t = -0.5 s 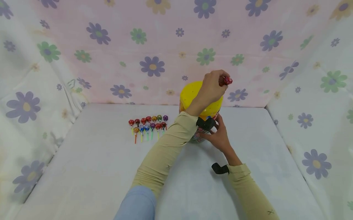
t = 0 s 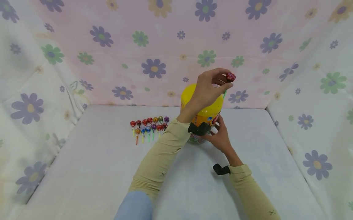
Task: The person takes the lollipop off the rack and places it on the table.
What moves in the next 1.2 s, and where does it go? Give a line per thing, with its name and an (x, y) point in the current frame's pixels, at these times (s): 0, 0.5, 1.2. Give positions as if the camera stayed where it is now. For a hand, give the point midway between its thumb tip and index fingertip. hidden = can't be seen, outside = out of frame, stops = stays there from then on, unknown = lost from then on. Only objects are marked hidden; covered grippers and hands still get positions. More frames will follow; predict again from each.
dark red wrapped lollipop: (230, 78) (197, 91) (134, 124)
left hand: (229, 79) (194, 92) (132, 123)

